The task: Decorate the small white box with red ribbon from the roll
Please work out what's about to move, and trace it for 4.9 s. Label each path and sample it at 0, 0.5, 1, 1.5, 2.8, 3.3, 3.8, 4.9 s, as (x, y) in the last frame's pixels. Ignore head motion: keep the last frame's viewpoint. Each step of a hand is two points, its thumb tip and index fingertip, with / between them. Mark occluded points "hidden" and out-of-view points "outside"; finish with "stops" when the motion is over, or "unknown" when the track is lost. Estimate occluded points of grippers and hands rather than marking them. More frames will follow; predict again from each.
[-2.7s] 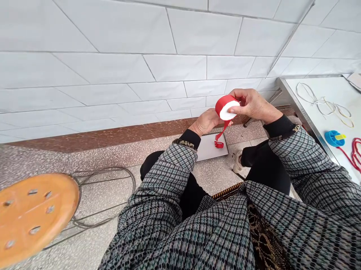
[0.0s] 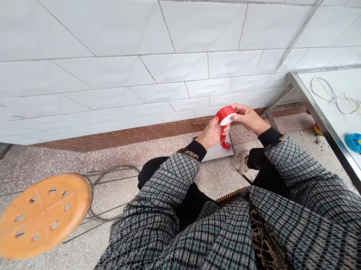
red ribbon roll with white core: (226, 116) (227, 115) (226, 117) (225, 116) (235, 110) (234, 115) (229, 124) (231, 112)
left hand: (220, 111)/(228, 119) (219, 109)/(230, 119) (222, 111)/(229, 120) (221, 110)/(229, 118) (231, 124)/(231, 125) (229, 117)/(230, 127) (231, 118)/(228, 132) (229, 120)/(229, 127)
right hand: (230, 118)/(227, 113) (230, 117)/(227, 109) (228, 119)/(226, 112) (228, 117)/(231, 110) (236, 114)/(235, 110) (234, 119)/(234, 114) (234, 124)/(233, 121) (231, 118)/(232, 114)

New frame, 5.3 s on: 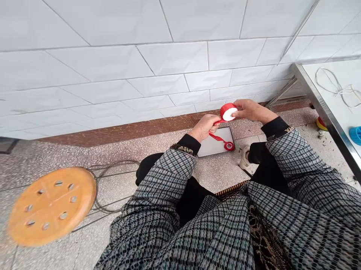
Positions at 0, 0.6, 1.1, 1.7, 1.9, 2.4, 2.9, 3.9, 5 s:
red ribbon roll with white core: (228, 112) (224, 122) (212, 104) (216, 101) (217, 106) (219, 112) (220, 119) (220, 106) (215, 108)
left hand: (223, 118)/(218, 124) (224, 114)/(219, 128) (204, 99)/(214, 112) (216, 112)/(215, 117) (217, 117)/(216, 119) (215, 121)/(215, 124) (219, 112)/(217, 122) (217, 116)/(218, 121) (207, 103)/(217, 113)
right hand: (231, 116)/(231, 113) (227, 124)/(227, 120) (215, 107)/(213, 107) (218, 106)/(216, 104) (219, 111)/(219, 108) (222, 115)/(221, 113) (224, 121)/(225, 118) (220, 110)/(221, 107) (217, 113)/(216, 110)

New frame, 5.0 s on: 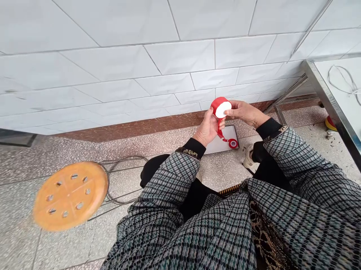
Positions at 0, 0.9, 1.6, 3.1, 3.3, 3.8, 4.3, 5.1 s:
red ribbon roll with white core: (221, 107) (230, 101) (229, 105) (230, 120) (230, 119) (225, 114) (227, 112) (231, 107)
left hand: (213, 102)/(223, 112) (232, 121)/(232, 120) (223, 117)/(221, 118) (224, 125)/(221, 124) (227, 124)/(229, 120) (221, 114)/(214, 120) (223, 111)/(218, 120) (226, 111)/(228, 122)
right hand: (223, 113)/(222, 109) (232, 105)/(228, 105) (229, 109)/(230, 108) (231, 124)/(229, 121) (230, 125)/(229, 121) (231, 117)/(223, 105) (233, 107)/(217, 105) (228, 98)/(227, 106)

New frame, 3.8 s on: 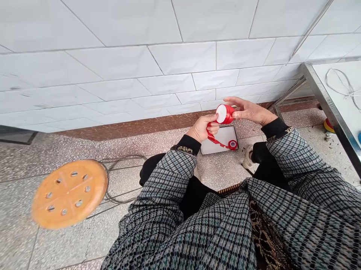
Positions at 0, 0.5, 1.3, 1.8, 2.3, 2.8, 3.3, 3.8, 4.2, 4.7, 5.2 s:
red ribbon roll with white core: (225, 114) (226, 112) (231, 107) (231, 111) (231, 114) (231, 123) (224, 128) (214, 119) (211, 116) (208, 115) (206, 114)
left hand: (221, 114)/(214, 120) (222, 111)/(218, 120) (226, 111)/(228, 122) (228, 118)/(226, 128) (230, 125)/(228, 129) (227, 120)/(232, 111) (219, 107)/(227, 121) (204, 101)/(212, 113) (202, 104)/(208, 111) (193, 99)/(205, 108) (186, 98)/(201, 107)
right hand: (231, 116)/(223, 105) (232, 107)/(217, 105) (228, 98)/(227, 106) (226, 99)/(229, 110) (225, 100)/(229, 113) (225, 112)/(231, 123) (216, 117)/(226, 125) (218, 106)/(216, 123) (212, 118)/(218, 127) (210, 119)/(215, 125) (208, 119)/(212, 118)

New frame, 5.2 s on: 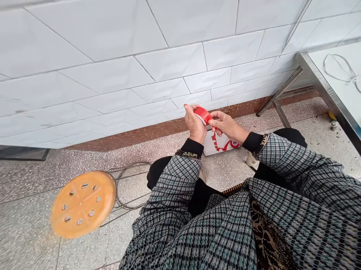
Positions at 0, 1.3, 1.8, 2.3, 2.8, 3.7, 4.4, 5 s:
red ribbon roll with white core: (202, 116) (203, 120) (205, 121) (207, 122) (203, 121) (205, 122) (204, 121) (201, 120)
left hand: (181, 102)/(196, 109) (191, 112)/(203, 116) (197, 114)/(204, 117) (205, 100)/(209, 118) (181, 99)/(199, 112) (190, 108)/(197, 115) (185, 100)/(204, 117) (179, 100)/(196, 113)
right hand: (204, 121)/(209, 119) (204, 122)/(207, 123) (207, 123)/(212, 129) (204, 124)/(213, 132) (204, 127)/(211, 131) (207, 126)/(214, 131) (207, 126)/(212, 130) (204, 125)/(212, 128)

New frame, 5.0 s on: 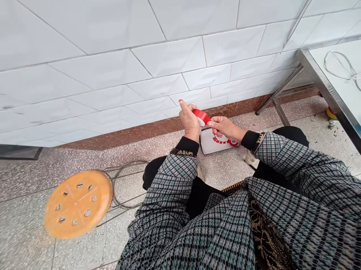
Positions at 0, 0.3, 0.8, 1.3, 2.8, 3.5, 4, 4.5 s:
red ribbon roll with white core: (200, 118) (201, 118) (202, 119) (205, 119) (201, 120) (208, 119) (204, 118) hidden
left hand: (177, 97)/(195, 111) (178, 96)/(194, 111) (185, 105)/(198, 113) (193, 98)/(202, 113) (184, 110)/(191, 115) (201, 101)/(208, 117) (189, 97)/(201, 114) unknown

